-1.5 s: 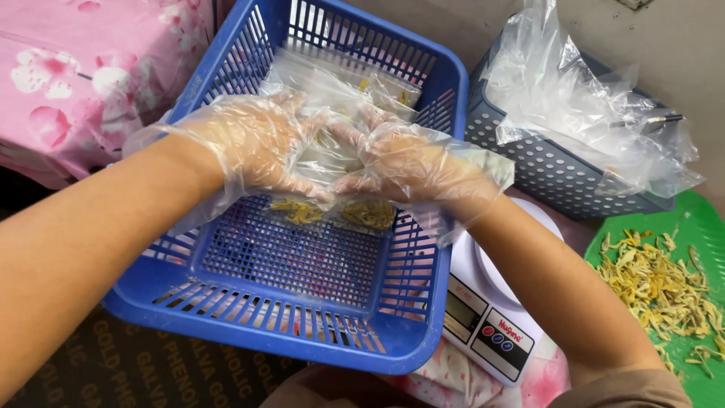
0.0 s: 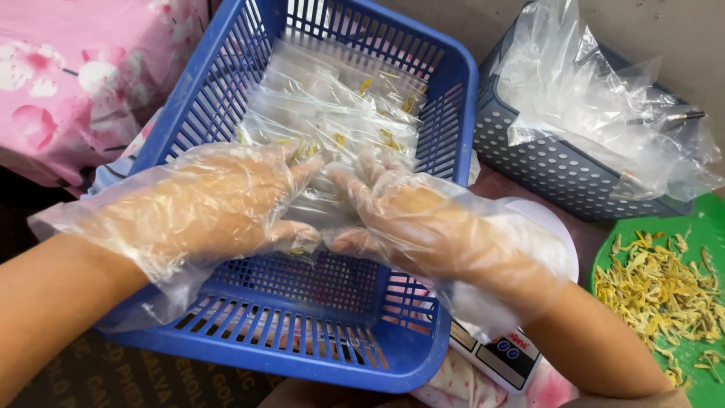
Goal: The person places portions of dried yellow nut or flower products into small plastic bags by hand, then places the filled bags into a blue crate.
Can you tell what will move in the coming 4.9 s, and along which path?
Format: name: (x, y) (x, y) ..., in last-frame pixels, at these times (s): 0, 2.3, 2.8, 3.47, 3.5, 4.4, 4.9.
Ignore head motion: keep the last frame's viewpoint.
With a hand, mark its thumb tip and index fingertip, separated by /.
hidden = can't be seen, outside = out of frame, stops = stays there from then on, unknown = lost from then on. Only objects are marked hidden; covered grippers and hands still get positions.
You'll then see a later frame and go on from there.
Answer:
small clear plastic bag: hidden hidden hidden (618, 139) (622, 138) outside (720, 378)
clear bag filled with dried flowers: (346, 215) (367, 232) (370, 248) (370, 248) (370, 248) (370, 248) hidden
left hand: (309, 237)/(318, 154) (368, 161)/(358, 182) (547, 197)/(526, 162) (567, 126)/(563, 123) (576, 123)/(573, 119) outside/(700, 231) outside
right hand: (342, 242)/(333, 161) (378, 229)/(384, 182) (620, 166)/(629, 148) (638, 163)/(646, 161) (648, 161)/(654, 160) outside outside

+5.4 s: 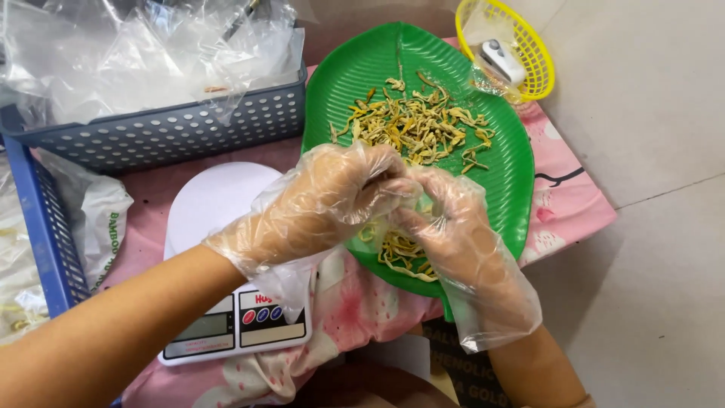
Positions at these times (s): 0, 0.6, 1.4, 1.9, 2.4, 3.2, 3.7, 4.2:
small clear plastic bag: (391, 210) (398, 210) (401, 204) (379, 214) (392, 200) (392, 202) (395, 197) (385, 189)
left hand: (408, 190)/(405, 184) (395, 187)/(379, 206) (401, 199)/(372, 208) (391, 172)/(374, 196) (390, 174)/(383, 194) (368, 197)/(364, 196) (370, 181)/(363, 191) (369, 175)/(363, 186)
right hand: (395, 207)/(391, 176) (416, 209)/(412, 218) (419, 196)/(444, 160) (393, 227)/(400, 210) (385, 232)/(404, 194) (374, 261)/(380, 217) (419, 214)/(421, 187) (423, 231)/(420, 214)

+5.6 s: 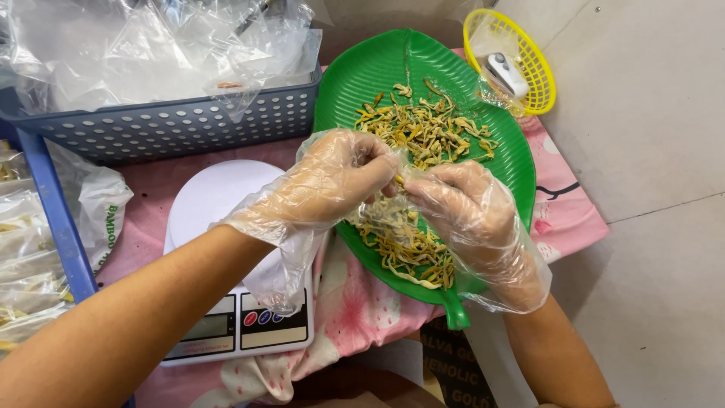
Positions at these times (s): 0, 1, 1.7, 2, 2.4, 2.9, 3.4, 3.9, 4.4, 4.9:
small clear plastic bag: (391, 206) (398, 208) (393, 211) (395, 209) (398, 210) (393, 203) (399, 212) (372, 198) (369, 189) (373, 206)
pinch of dried yellow flower pieces: (400, 180) hidden hidden hidden hidden (394, 179) (413, 182) (426, 146) (435, 136) hidden
left hand: (392, 167)/(396, 186) (403, 159)/(403, 170) (403, 165)/(405, 172) (403, 160)/(395, 186) (399, 164)/(404, 175) (391, 132)/(393, 155) (389, 139)/(391, 149) (388, 133)/(389, 144) (380, 122)/(381, 138) (402, 131)/(404, 150)
right hand: (411, 189)/(409, 181) (393, 171)/(403, 161) (390, 175)/(397, 161) (397, 163)/(413, 155) (401, 167)/(424, 165) (412, 192)/(402, 173) (392, 188)/(424, 174) (406, 159)/(410, 142) (433, 144)/(434, 122) (399, 173)/(393, 168)

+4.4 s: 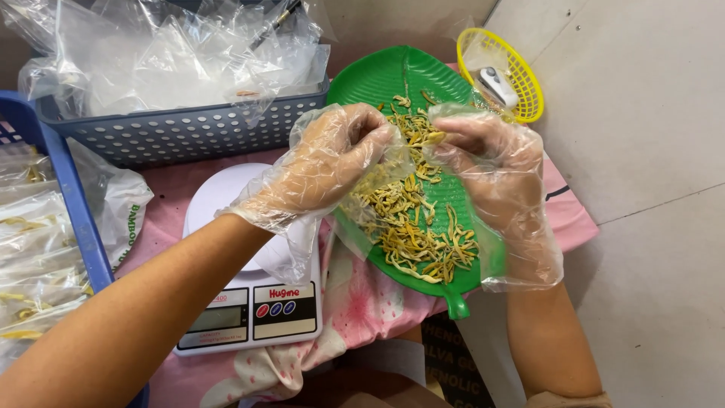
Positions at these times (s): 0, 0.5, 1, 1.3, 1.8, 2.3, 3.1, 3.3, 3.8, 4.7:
small clear plastic bag: (374, 187) (378, 202) (375, 196) (392, 175) (436, 135) (443, 120) (448, 118) (446, 113) (431, 116) (429, 120)
pinch of dried yellow flower pieces: (434, 137) hidden hidden hidden hidden hidden (435, 158) (438, 173) hidden hidden
left hand: (384, 125)/(384, 140) (404, 132)/(406, 149) (405, 133)/(396, 154) (424, 147)/(399, 139) (416, 202)/(409, 201) (416, 167)/(403, 176) (425, 161)/(419, 171) (424, 171)/(418, 180) (415, 128)/(424, 134) (417, 152)/(426, 113)
right hand: (432, 145)/(433, 125) (401, 172)/(395, 168) (394, 183)/(395, 160) (464, 140)/(429, 131) (481, 97)/(499, 97) (533, 108)/(531, 83) (449, 154)/(447, 143) (455, 148)/(454, 145) (438, 158)/(439, 148) (439, 164)/(418, 170)

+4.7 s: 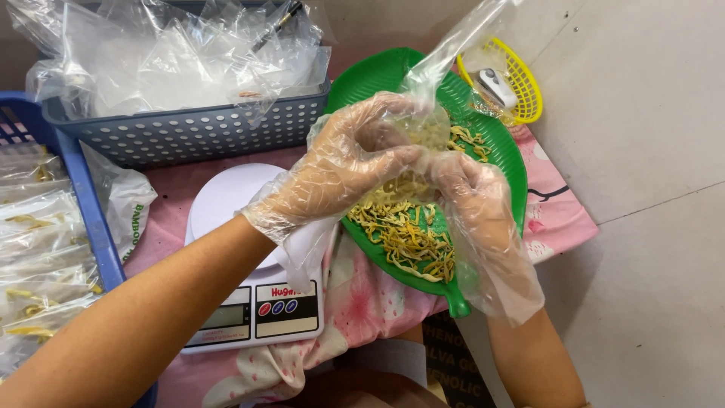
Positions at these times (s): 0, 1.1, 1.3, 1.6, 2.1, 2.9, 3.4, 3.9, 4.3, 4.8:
small clear plastic bag: (428, 119) (414, 152) (402, 157) (413, 165) (418, 167) (419, 167) (426, 151) (423, 155) (415, 171) (428, 157)
left hand: (417, 151)/(425, 112) (409, 166)/(403, 176) (412, 164)/(402, 176) (408, 170)/(403, 178) (413, 177)/(407, 183) (435, 179)/(435, 173) (422, 161)/(411, 166) (422, 150)/(412, 158) stops
right hand: (438, 162)/(418, 169) (507, 136)/(526, 110) (413, 182)/(437, 136) (456, 151)/(463, 155) (459, 149)/(457, 139) (468, 129)/(453, 106) (474, 137)/(480, 125) (472, 127)/(511, 102) (436, 150)/(454, 148) (538, 61)/(534, 55)

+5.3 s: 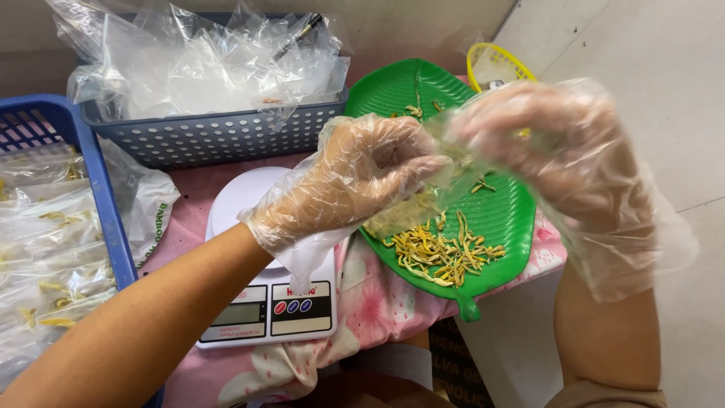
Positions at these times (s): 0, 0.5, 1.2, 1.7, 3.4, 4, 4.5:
small clear plastic bag: (433, 176) (430, 168) (428, 167) (433, 172) (441, 159) (454, 160) (433, 171)
left hand: (440, 164)/(429, 178) (431, 133)/(411, 184) (422, 125)/(414, 178) (429, 129)/(404, 174) (480, 93)/(446, 100) (519, 78)/(484, 101) (442, 63)/(419, 91)
right hand: (474, 152)/(466, 140) (481, 132)/(483, 117) (485, 115)/(477, 90) (488, 151)/(501, 163) (493, 158)/(444, 131) (412, 204)/(387, 207) (438, 257)/(404, 253)

